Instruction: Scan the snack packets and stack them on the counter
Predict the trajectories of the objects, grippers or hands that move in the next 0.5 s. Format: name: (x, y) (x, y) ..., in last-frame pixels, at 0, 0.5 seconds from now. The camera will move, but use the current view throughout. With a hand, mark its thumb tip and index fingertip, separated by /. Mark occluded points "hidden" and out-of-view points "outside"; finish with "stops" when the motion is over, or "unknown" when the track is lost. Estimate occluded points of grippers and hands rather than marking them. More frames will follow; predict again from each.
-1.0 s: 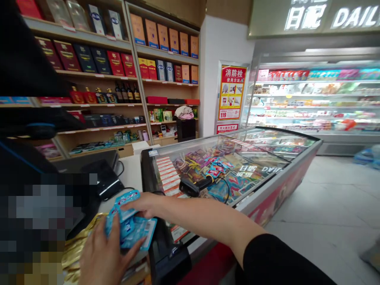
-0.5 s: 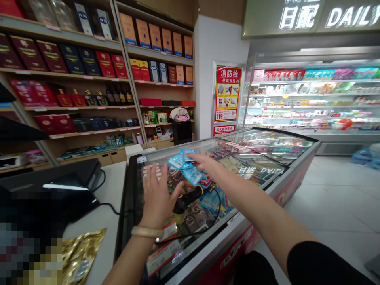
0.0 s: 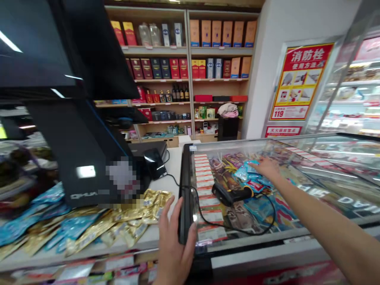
bunch of blue snack packets: (238, 167) (240, 175)
bunch of gold snack packets: (147, 208) (128, 220)
left hand: (187, 223)/(179, 200) (122, 239)/(100, 220)

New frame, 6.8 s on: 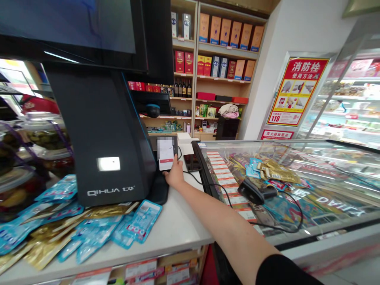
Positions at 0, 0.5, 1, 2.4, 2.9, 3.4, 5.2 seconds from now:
small bunch of blue and gold snack packets: (138, 222) (138, 222) (138, 222) (153, 216) (257, 164) (250, 175) hidden
handful of light blue snack packets: (94, 235) (94, 235) (94, 235) (94, 235) (88, 236) (83, 236) (256, 178)
right hand: (163, 174)/(176, 155) (164, 174)/(176, 155) (154, 214)/(165, 193) (153, 217)/(165, 214) (254, 163)/(258, 164) (248, 165)/(249, 153) (265, 167)/(271, 159)

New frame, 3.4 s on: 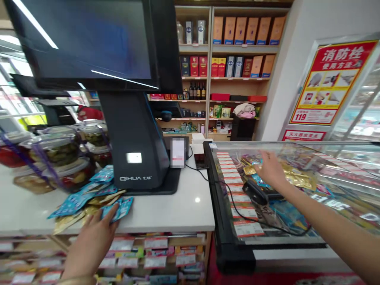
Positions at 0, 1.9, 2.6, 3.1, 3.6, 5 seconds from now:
handful of light blue snack packets: (118, 208) (265, 179) stops
large bunch of blue and gold snack packets: (77, 204) (77, 204) (92, 194) (92, 192) (82, 206) (188, 189)
left hand: (114, 217)/(117, 204) (107, 232)/(100, 207) (84, 195)/(76, 197) (91, 194)/(74, 192) (91, 217)/(86, 214) unknown
right hand: (254, 165)/(256, 154) (274, 168)/(283, 160) (107, 217)/(97, 178) (96, 195)/(96, 183) (92, 216)/(85, 205) (206, 214)/(192, 206)

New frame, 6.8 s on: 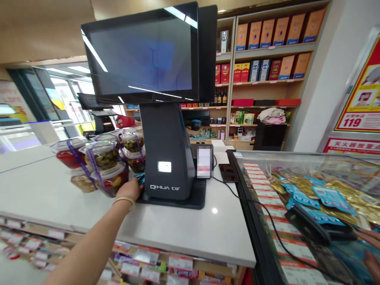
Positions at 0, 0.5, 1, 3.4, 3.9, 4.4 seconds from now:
few blue snack packets: (140, 180) (111, 192) (251, 182) (313, 194) stops
few dark blue snack packets: hidden hidden hidden hidden (129, 180) (192, 256)
left hand: (141, 186)/(139, 184) (117, 192)/(111, 198) (281, 186)/(273, 180) unknown

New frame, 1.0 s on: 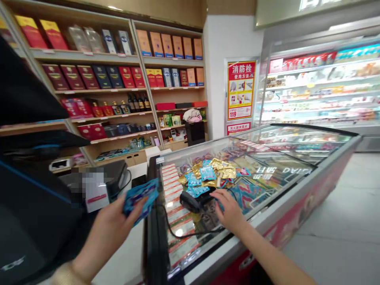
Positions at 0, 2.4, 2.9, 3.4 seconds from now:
few blue snack packets: (141, 199) (210, 176) stops

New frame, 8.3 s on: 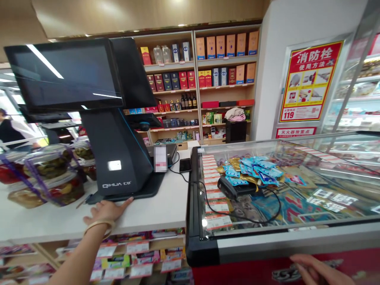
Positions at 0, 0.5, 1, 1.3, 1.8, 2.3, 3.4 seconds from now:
black handheld barcode scanner: (233, 188) (229, 187) (224, 191) (212, 188) (213, 196) (212, 196) (240, 173)

